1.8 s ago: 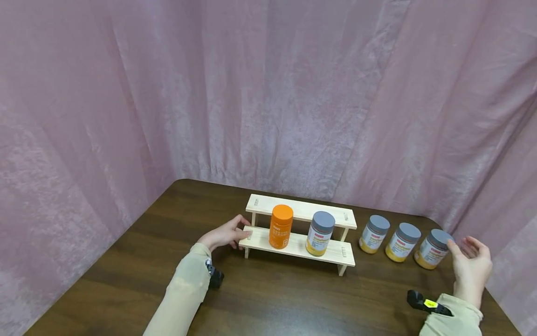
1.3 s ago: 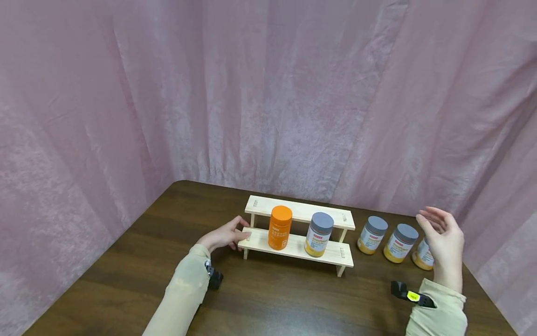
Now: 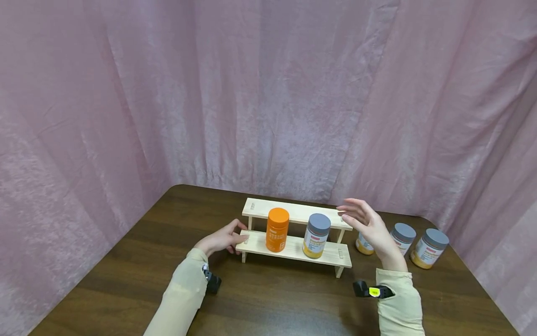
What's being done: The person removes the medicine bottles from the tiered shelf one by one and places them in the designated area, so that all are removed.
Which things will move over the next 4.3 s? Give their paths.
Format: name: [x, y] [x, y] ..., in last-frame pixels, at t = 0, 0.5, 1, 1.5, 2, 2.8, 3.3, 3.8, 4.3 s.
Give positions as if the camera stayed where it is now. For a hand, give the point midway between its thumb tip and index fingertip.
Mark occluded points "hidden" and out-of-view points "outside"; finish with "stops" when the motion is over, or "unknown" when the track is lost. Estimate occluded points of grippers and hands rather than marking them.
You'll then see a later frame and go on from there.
gray-lidded white and yellow medicine bottle: [316, 236] [316, 236] [316, 236] [316, 236] [319, 237] [355, 236] [374, 244] [381, 250] [380, 251]
right hand: [340, 208] [322, 215] [312, 221] [309, 223] [312, 225] [349, 222] [369, 228] [375, 235] [375, 235]

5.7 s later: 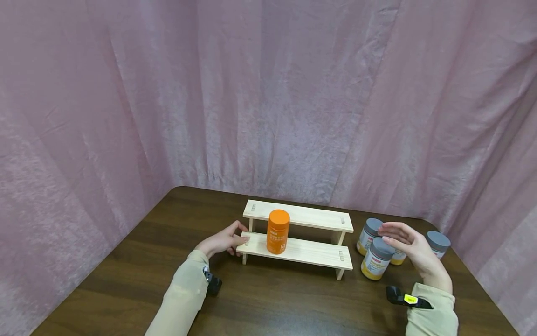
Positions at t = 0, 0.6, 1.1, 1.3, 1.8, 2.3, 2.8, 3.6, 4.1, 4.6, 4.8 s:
orange medicine bottle: [278, 231] [278, 231] [278, 231] [278, 231] [278, 231] [278, 231] [278, 231] [278, 233] [281, 233] [296, 225] [309, 219]
right hand: [379, 232] [367, 226] [350, 226] [345, 225] [318, 227] [303, 227] [287, 224] [275, 231] [278, 231] [294, 222] [307, 217]

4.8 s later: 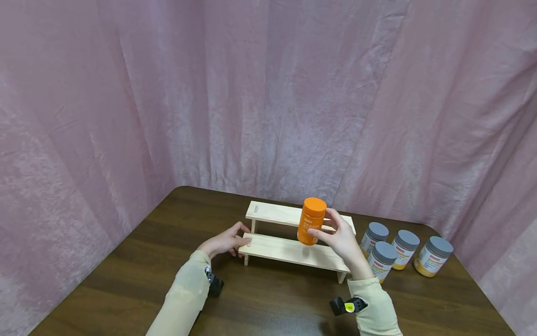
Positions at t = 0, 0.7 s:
orange medicine bottle: [311, 221] [354, 218]
right hand: [310, 219] [352, 214]

